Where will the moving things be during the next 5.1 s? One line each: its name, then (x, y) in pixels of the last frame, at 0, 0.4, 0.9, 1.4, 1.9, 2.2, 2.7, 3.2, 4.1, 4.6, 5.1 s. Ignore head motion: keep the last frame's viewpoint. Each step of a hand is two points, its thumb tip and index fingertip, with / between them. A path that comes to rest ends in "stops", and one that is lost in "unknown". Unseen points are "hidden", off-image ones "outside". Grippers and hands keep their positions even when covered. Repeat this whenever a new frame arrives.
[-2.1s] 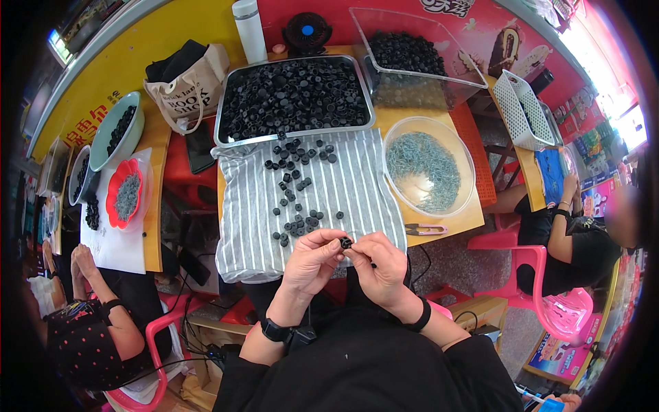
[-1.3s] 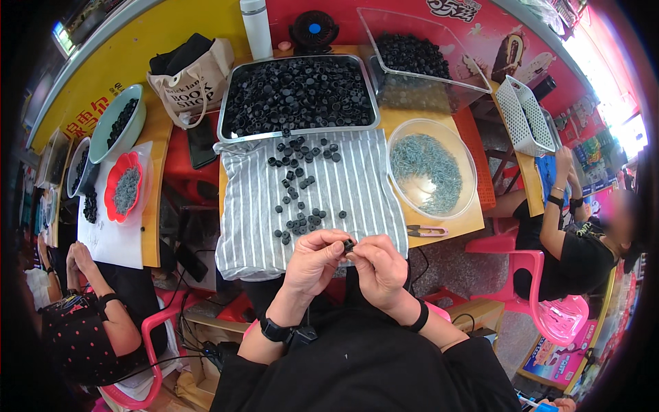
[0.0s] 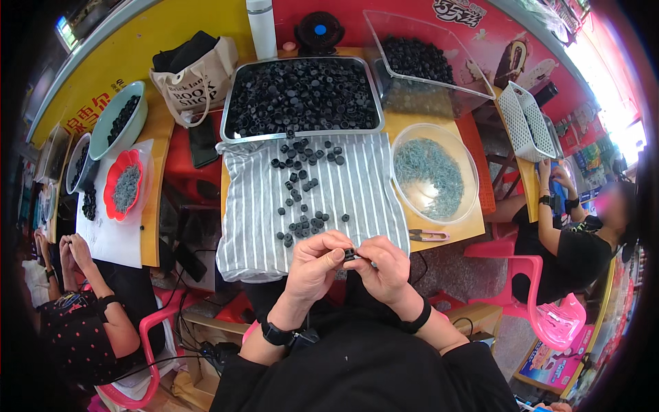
left hand: (340, 253)/(347, 248) (339, 253)/(346, 249) (338, 250)/(344, 251) (332, 241)/(340, 222) (308, 235)/(315, 229) (307, 238)/(314, 231) (311, 237)/(316, 232) (287, 206)/(285, 198) (295, 191)/(296, 185) (320, 205)/(321, 198) (336, 233)/(342, 219)
right hand: (344, 264)/(361, 251) (344, 264)/(357, 252) (345, 257)/(357, 249) (354, 250)/(355, 237) (356, 197)/(352, 184) (334, 224)/(332, 212) (357, 240)/(355, 239) (368, 240)/(368, 239) (368, 235)/(365, 231) (367, 236)/(365, 232) (381, 234)/(381, 231)

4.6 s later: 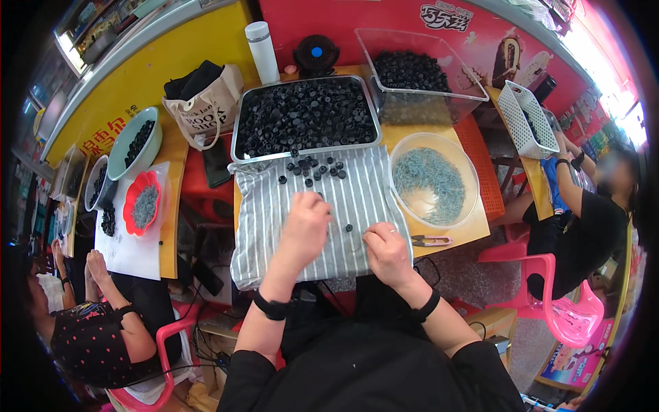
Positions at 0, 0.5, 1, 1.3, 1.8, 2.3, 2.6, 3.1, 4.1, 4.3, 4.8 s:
small black plastic disc: (349, 228) (349, 228) (349, 228) (349, 228) (349, 228) (349, 228) (360, 240) (361, 238) (374, 239) stops
left hand: (325, 216)/(325, 210) (341, 243)/(346, 229) (344, 245)/(341, 234) (344, 249)/(341, 234) (353, 252)/(353, 240) (352, 254)/(351, 240) (360, 249)/(358, 234) (362, 248)/(360, 240) (349, 251)/(343, 237) (343, 245)/(340, 232) (350, 255)/(358, 241)
right hand: (371, 244)/(368, 240) (384, 241)/(383, 238) (420, 208)/(420, 202) (421, 208)/(420, 200) (429, 195)/(425, 189) (386, 235)/(379, 229) (370, 239)/(371, 228) (368, 236)/(370, 223) (375, 247)/(379, 238) stops

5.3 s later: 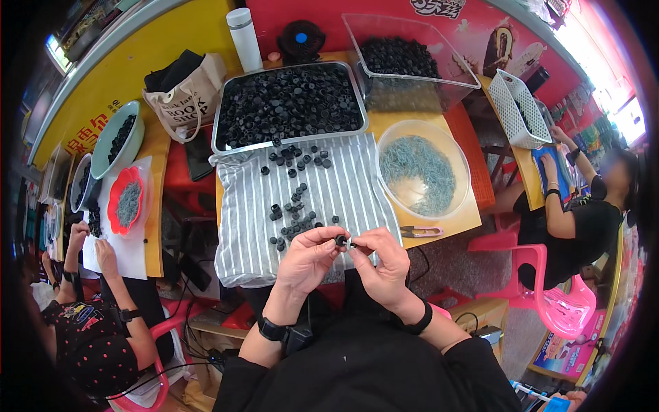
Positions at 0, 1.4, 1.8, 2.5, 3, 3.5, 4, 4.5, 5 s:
black plastic wheel: (341, 240) (343, 249) (341, 253) (341, 254) (342, 254) (345, 249) hidden hidden hidden
small black plastic disc: (335, 218) (335, 218) (335, 218) (335, 218) (335, 218) (335, 218) (335, 218) (335, 218) (351, 232)
left hand: (329, 244)/(339, 229) (333, 249)/(342, 240) (333, 252)/(342, 244) (336, 254)/(344, 247) (335, 252)/(342, 246) (337, 245)/(345, 246) (332, 242)/(338, 233) (312, 245)/(317, 239) (313, 241)/(316, 234)
right hand: (354, 252)/(356, 241) (346, 259)/(351, 256) (346, 262)/(350, 260) (348, 265)/(349, 260) (345, 260)/(355, 255) (345, 255)/(356, 260) (365, 236)/(364, 222) (346, 221)/(343, 209) (356, 234)/(358, 232)

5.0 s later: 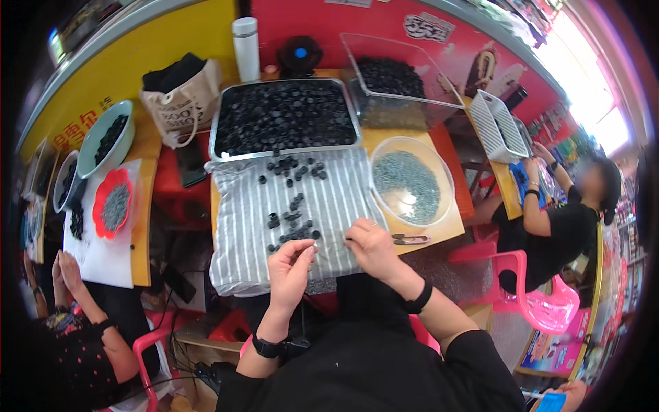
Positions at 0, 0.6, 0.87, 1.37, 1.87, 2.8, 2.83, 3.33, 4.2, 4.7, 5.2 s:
small black plastic disc: (346, 240) (351, 240) (351, 240) (352, 242) (351, 246) (354, 246) (354, 247) (362, 244) (358, 251) (350, 258) hidden
black plastic wheel: hidden (316, 234) (316, 234) (316, 234) (316, 234) (318, 235) (317, 235) (323, 240) (334, 250) (338, 254) (341, 256)
left hand: (310, 249)/(313, 242) (319, 253)/(323, 247) (331, 252)/(331, 246) (350, 248)/(348, 242) (348, 253)/(350, 245) (312, 244)/(311, 231) (312, 245)/(311, 232) (320, 256)/(323, 251) (326, 253)/(330, 238) (327, 256)/(334, 244) (328, 257)/(334, 247)
right hand: (350, 243)/(352, 240) (397, 207)/(402, 204) (399, 201)/(402, 199) (360, 245)/(356, 240) (357, 248)/(357, 241) (362, 246)/(356, 238) (362, 247)/(356, 239) (367, 243)/(362, 239) (357, 256)/(360, 248) (346, 262)/(351, 255) (342, 265)/(350, 257)

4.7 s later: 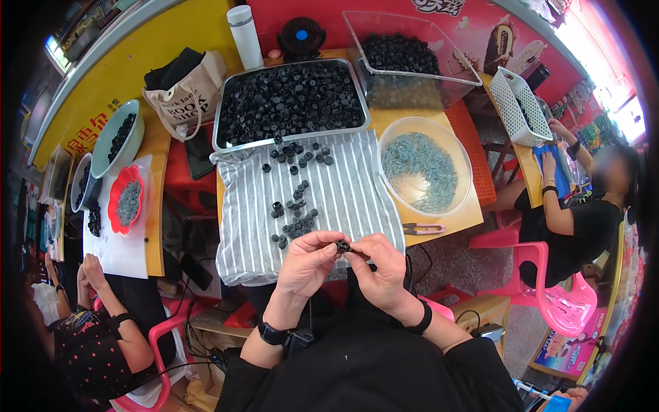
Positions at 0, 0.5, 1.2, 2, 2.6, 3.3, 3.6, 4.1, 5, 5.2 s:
black plastic wheel: (342, 245) (344, 248) (342, 251) (341, 255) (342, 257) (342, 251) (340, 249) (427, 33) hidden hidden
left hand: (330, 247)/(337, 234) (331, 248)/(338, 237) (332, 250)/(339, 241) (335, 257)/(340, 249) (336, 259)/(342, 252) (333, 251)/(340, 248) (331, 249)/(338, 243) (313, 239)/(321, 226) (304, 244)/(309, 237) (304, 242)/(309, 236)
right hand: (349, 254)/(354, 247) (346, 257)/(354, 249) (344, 260)/(351, 255) (340, 264)/(349, 259) (338, 266)/(353, 263) (348, 257)/(355, 260) (347, 252)/(347, 242) (425, 47)/(435, 33) (316, 195)/(310, 191) (327, 203)/(321, 200)

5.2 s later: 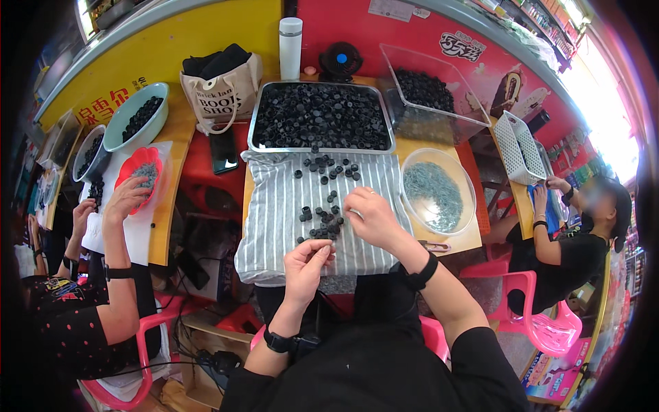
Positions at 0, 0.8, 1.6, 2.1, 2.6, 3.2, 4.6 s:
black plastic wheel: (335, 214) (360, 257) (365, 249) (362, 252) (359, 254) (353, 250) hidden
left hand: (326, 248)/(332, 242) (360, 258)/(363, 250) (357, 248)/(365, 245) (353, 249)/(363, 250) (351, 250)/(362, 251) (343, 247)/(354, 245) unknown
right hand: (350, 214)/(347, 210) (366, 261)/(367, 255) (373, 251)/(371, 249) (370, 249)/(366, 249) (371, 253)/(367, 249) (425, 217)/(422, 214) (415, 220)/(415, 218)

